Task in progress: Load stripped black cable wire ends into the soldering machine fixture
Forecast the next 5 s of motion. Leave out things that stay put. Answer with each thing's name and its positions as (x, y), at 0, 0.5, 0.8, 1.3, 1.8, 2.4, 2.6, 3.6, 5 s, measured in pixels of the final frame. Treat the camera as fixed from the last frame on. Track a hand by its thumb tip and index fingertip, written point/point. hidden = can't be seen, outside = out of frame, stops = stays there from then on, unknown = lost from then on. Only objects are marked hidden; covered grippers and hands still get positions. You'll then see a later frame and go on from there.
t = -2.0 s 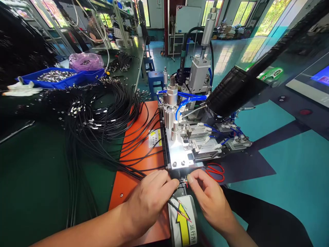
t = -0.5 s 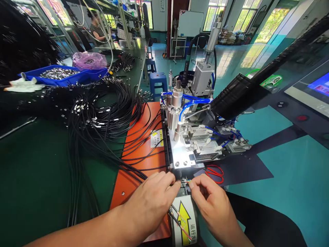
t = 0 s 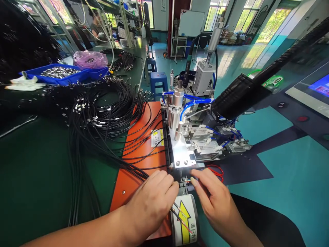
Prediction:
black cable with stripped wire ends: (137, 169) (137, 171) (137, 170) (137, 169) (135, 171) (143, 170) stops
black cable with stripped wire ends: hidden hidden hidden hidden hidden hidden hidden (134, 176) (145, 176)
bunch of black cables: (134, 171) (134, 172) (135, 171) (133, 172) (132, 172) (127, 176) (128, 177) (133, 179) (143, 179)
left hand: (172, 194)/(179, 192) (171, 194)/(178, 192) (171, 194)/(178, 192) (169, 194)/(177, 193) (166, 193)/(172, 193) (160, 208)/(170, 190) (158, 210)/(165, 205) (180, 208)/(180, 206) (180, 201)/(181, 206)
right hand: (195, 181)/(188, 176) (193, 180)/(188, 184) (193, 178)/(190, 187) (190, 177)/(190, 188) (190, 175)/(190, 187) (196, 202)/(194, 209) (197, 204)/(194, 211) (199, 203)/(197, 205) (206, 199)/(202, 197)

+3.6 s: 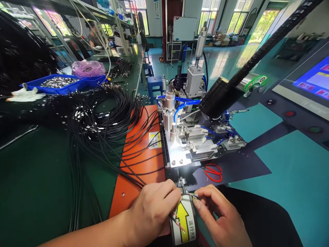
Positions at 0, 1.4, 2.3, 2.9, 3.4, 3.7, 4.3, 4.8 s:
black cable with stripped wire ends: (133, 178) (143, 176) (133, 177) stops
bunch of black cables: (131, 180) (140, 179) (131, 180) stops
left hand: (178, 206)/(178, 205) (177, 199)/(179, 204) (177, 197)/(175, 205) (178, 201)/(175, 207) (174, 199)/(173, 207) (174, 197)/(173, 207) (177, 200)/(175, 209) (176, 200)/(175, 207)
right hand: (196, 200)/(195, 202) (202, 195)/(199, 194) (193, 185)/(190, 195) (187, 187)/(187, 194) (189, 188)/(189, 192) (188, 187)/(189, 193) (183, 183)/(182, 190) (193, 179)/(192, 186)

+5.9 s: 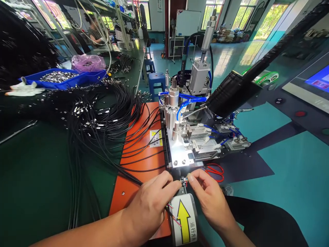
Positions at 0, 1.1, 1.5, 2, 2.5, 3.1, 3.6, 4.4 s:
left hand: (166, 194)/(182, 190) (166, 190)/(180, 188) (166, 190)/(180, 188) (168, 189)/(178, 190) (170, 189)/(178, 190) (171, 189)/(178, 189) (168, 189)/(178, 188) (172, 192)/(177, 190)
right hand: (189, 175)/(188, 185) (189, 176)/(188, 185) (189, 176)/(187, 186) (189, 176)/(187, 185) (187, 185)/(188, 195) (190, 182)/(190, 191) (191, 176)/(185, 177) (189, 174)/(188, 184)

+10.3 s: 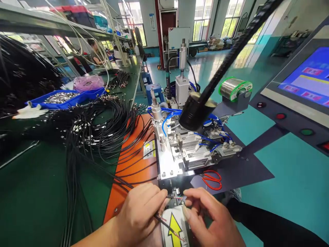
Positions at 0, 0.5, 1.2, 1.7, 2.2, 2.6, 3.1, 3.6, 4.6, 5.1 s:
black cable with stripped wire ends: (123, 182) (122, 188) (122, 189) (123, 188) (123, 188) (123, 189) (123, 188) (125, 185) stops
left hand: (162, 203)/(169, 198) (164, 213)/(167, 219) (165, 215)/(170, 214) (165, 213)/(168, 218) (166, 215)/(168, 220) (166, 213)/(168, 219) (167, 213)/(171, 214) (160, 201)/(172, 197) stops
right hand: (188, 210)/(184, 200) (186, 211)/(184, 199) (187, 210)/(181, 201) (183, 211)/(179, 211) (184, 202)/(185, 212) (180, 195)/(183, 208) (181, 193)/(183, 206) (182, 186)/(182, 196) stops

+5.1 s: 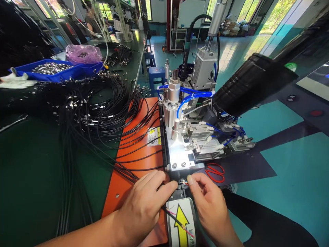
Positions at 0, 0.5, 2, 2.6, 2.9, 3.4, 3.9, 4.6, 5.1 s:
left hand: (163, 191)/(176, 188) (162, 190)/(176, 187) (171, 193)/(179, 190) (171, 192)/(179, 189) (169, 193)/(179, 189) (170, 195)/(179, 191) (172, 195)/(179, 191) (171, 195)/(179, 191) (169, 193)/(178, 189)
right hand: (188, 178)/(187, 188) (188, 178)/(187, 187) (188, 177)/(186, 188) (189, 184)/(188, 194) (189, 184)/(188, 193) (188, 176)/(182, 181) (184, 180)/(183, 184) stops

